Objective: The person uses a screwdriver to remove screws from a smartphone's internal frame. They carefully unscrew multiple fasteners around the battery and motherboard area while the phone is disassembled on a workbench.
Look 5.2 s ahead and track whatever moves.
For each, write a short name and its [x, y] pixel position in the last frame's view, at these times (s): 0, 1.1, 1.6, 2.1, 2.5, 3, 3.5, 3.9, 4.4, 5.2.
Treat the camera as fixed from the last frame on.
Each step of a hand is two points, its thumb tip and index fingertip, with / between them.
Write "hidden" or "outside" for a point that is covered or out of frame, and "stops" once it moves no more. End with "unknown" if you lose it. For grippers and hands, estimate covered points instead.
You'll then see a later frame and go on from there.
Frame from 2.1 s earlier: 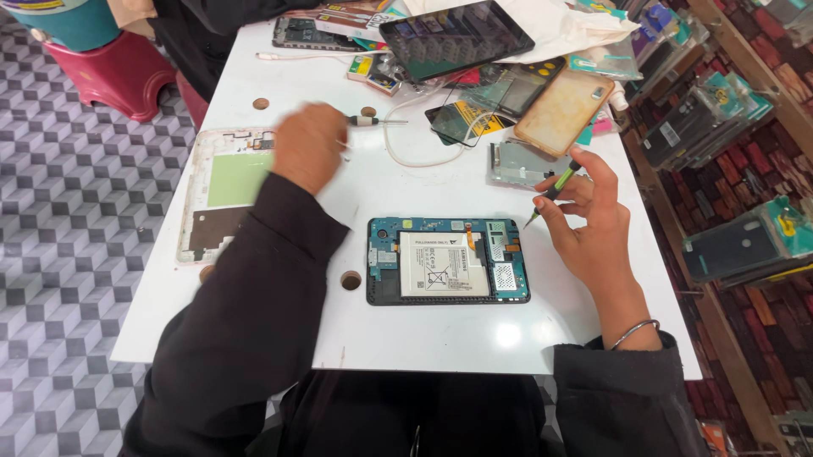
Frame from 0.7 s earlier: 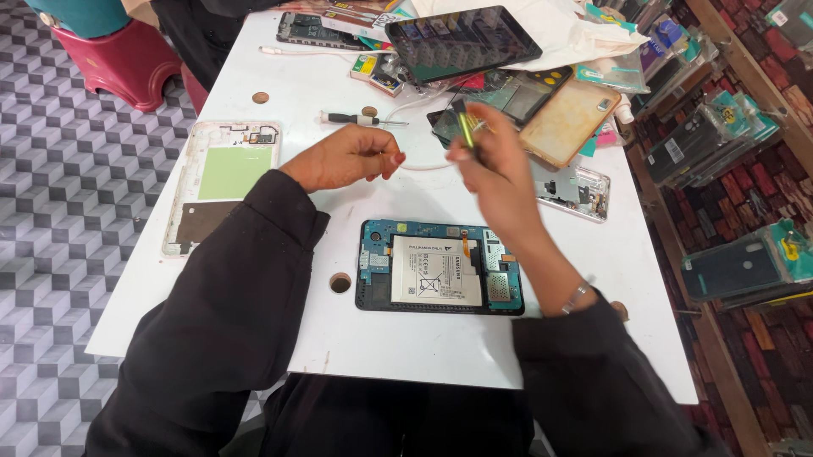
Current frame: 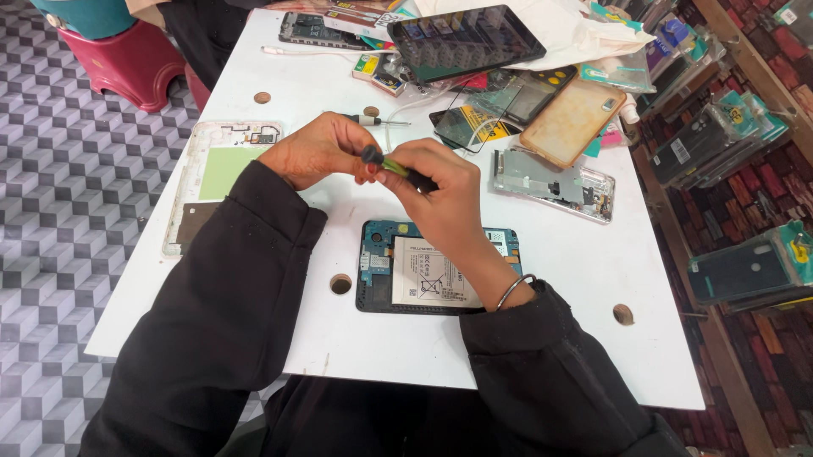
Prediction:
green and black screwdriver: [399, 170] [380, 236] [375, 237] [366, 246] [363, 248] [387, 224] [393, 224] [390, 227] stops
left hand: [375, 173]/[379, 170] [358, 230]/[345, 215] [349, 235]/[342, 224] [351, 245]/[345, 230] [351, 243]/[347, 227] [359, 227]/[355, 219] stops
right hand: [378, 172]/[383, 161] [371, 255]/[366, 243] [367, 257]/[365, 246] [368, 252]/[360, 249] [368, 253]/[355, 249] [382, 243]/[377, 232] stops

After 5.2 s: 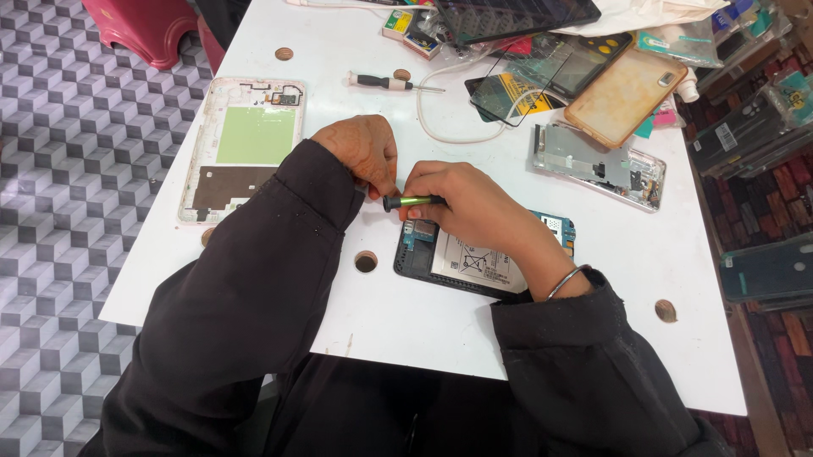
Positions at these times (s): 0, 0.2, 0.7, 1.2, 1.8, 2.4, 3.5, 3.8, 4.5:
green and black screwdriver: [415, 201] [416, 202] [465, 121] [454, 146] [455, 164] [448, 169] [425, 183] [420, 177] [431, 179]
left hand: [385, 200]/[381, 192] [384, 200]/[380, 192] [410, 207]/[381, 189] [410, 207]/[379, 186] [411, 209]/[381, 188] [411, 209]/[380, 190] [400, 212]/[378, 190] stops
right hand: [411, 216]/[404, 209] [411, 218]/[404, 210] [439, 132]/[434, 122] [440, 160]/[449, 135] [438, 186]/[490, 108] [432, 194]/[475, 113] [422, 188]/[436, 149] [403, 202]/[432, 143] [415, 200]/[453, 151]

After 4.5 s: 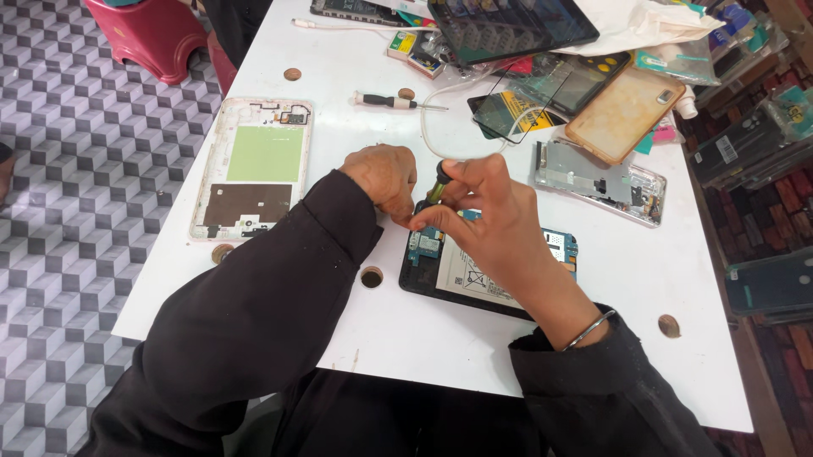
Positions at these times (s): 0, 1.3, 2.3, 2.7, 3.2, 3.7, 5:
green and black screwdriver: [434, 196] [431, 193] [421, 212] [407, 213] [432, 193] [433, 195] [445, 183]
left hand: [404, 227]/[396, 199] [414, 227]/[417, 219] [406, 246]/[409, 229] [405, 245]/[406, 224] [409, 251]/[413, 231] [408, 251]/[412, 232] [401, 233]/[420, 229]
right hand: [419, 215]/[456, 168] [424, 198]/[445, 170] [416, 218]/[451, 168] [405, 233]/[392, 191] [424, 214]/[447, 150] [426, 214]/[448, 152] [427, 202]/[473, 140]

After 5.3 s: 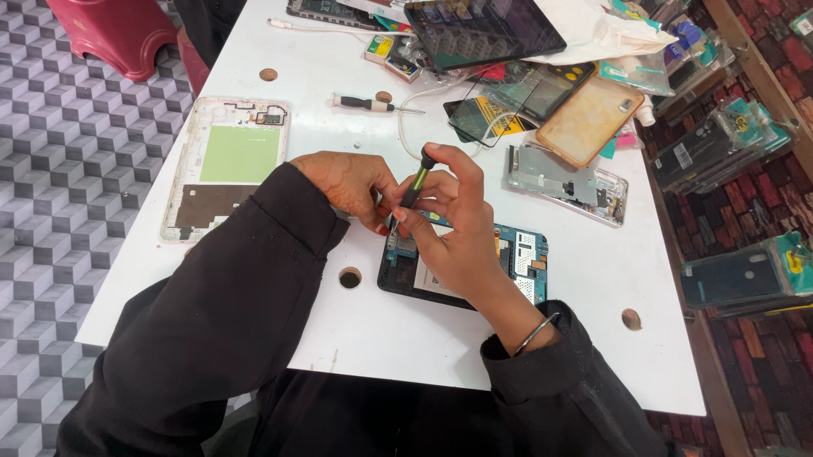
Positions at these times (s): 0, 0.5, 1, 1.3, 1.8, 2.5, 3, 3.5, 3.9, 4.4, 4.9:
green and black screwdriver: [413, 190] [410, 192] [406, 195] [402, 198] [399, 199] [407, 198] [403, 201] [404, 203] [403, 198] [415, 194] [439, 166]
left hand: [375, 233]/[390, 228] [378, 241]/[376, 228] [378, 239]/[378, 227] [377, 238]/[381, 226] [377, 238]/[374, 224] [371, 235]/[393, 228] [370, 234]/[386, 228] [372, 234]/[389, 228] [373, 232]/[390, 229] [375, 232]/[393, 230] [357, 186]/[377, 182]
right hand: [399, 211]/[433, 146] [398, 213]/[427, 149] [394, 215]/[420, 154] [392, 217]/[415, 159] [390, 219]/[412, 156] [401, 207]/[430, 172] [408, 203]/[431, 181] [405, 205]/[436, 186] [402, 202]/[432, 176] [402, 199]/[445, 165] [432, 178]/[438, 145]

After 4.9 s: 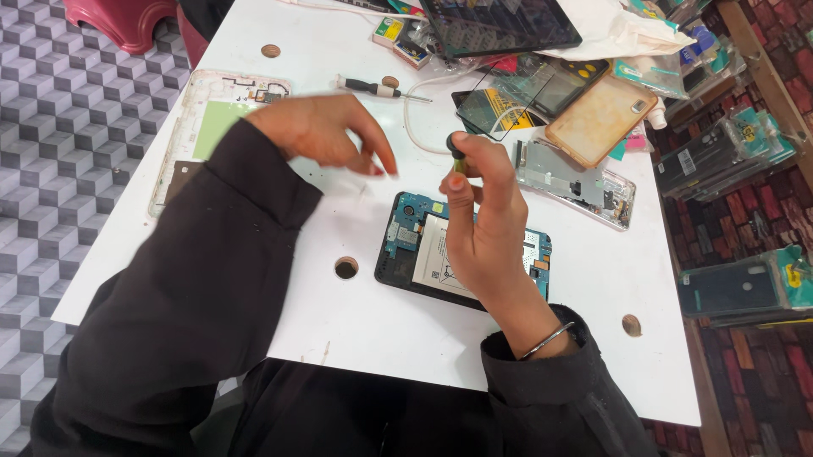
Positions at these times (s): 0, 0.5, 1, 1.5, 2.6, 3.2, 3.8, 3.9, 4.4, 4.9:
green and black screwdriver: [459, 161] [431, 167] [430, 169] [431, 170] [472, 194] [471, 193] [431, 203] [419, 212] [416, 219] [414, 226]
tiny silver metal part: [359, 129] [354, 128] [350, 127] [367, 111] [429, 167] [428, 173] hidden hidden hidden hidden
left hand: [365, 175]/[386, 173] [348, 132]/[352, 121] [353, 126]/[354, 128] [374, 118]/[364, 119] [437, 178]/[445, 172] [438, 186]/[444, 187] [392, 215]/[388, 200] [389, 222]/[384, 203] [384, 226]/[378, 203] [382, 223]/[379, 203]
right hand: [449, 173]/[460, 139] [438, 179]/[421, 141] [435, 179]/[418, 142] [432, 175]/[419, 145] [437, 171]/[450, 167] [439, 174]/[452, 173] [425, 208]/[417, 193] [417, 217]/[410, 206] [404, 230]/[406, 214] [412, 235]/[399, 214]

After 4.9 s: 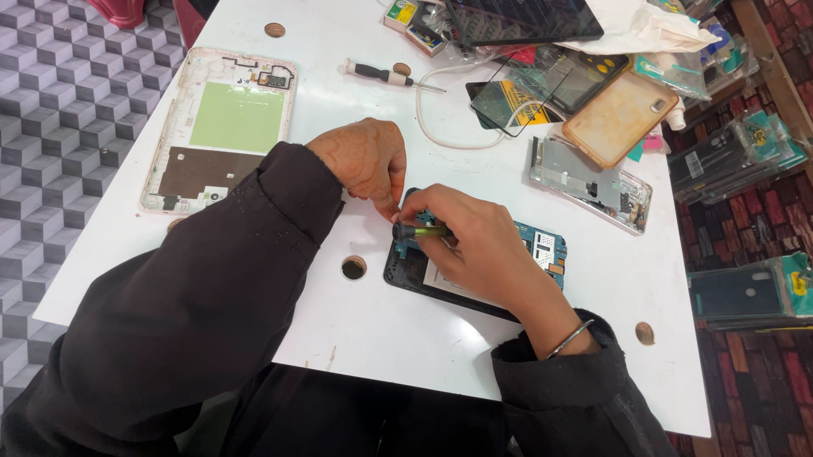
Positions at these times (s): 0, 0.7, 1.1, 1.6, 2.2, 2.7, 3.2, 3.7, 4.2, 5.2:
green and black screwdriver: [426, 231] [428, 230] [427, 231] [418, 241] [415, 248] [419, 241] [421, 240] [423, 227] [452, 190] [439, 203]
left hand: [388, 224]/[385, 203] [390, 225]/[385, 202] [390, 226]/[386, 203] [388, 219]/[388, 201] [388, 220]/[387, 202] [389, 220]/[388, 202] [389, 222]/[387, 203] [392, 227]/[387, 205] [396, 238]/[387, 208] [399, 238]/[387, 209]
right hand: [422, 240]/[410, 217] [413, 245]/[412, 216] [415, 244]/[413, 209] [410, 249]/[407, 222] [410, 250]/[407, 220] [416, 245]/[407, 210] [423, 242]/[409, 211] [424, 233]/[415, 202] [448, 191]/[501, 145] [441, 201]/[481, 174]

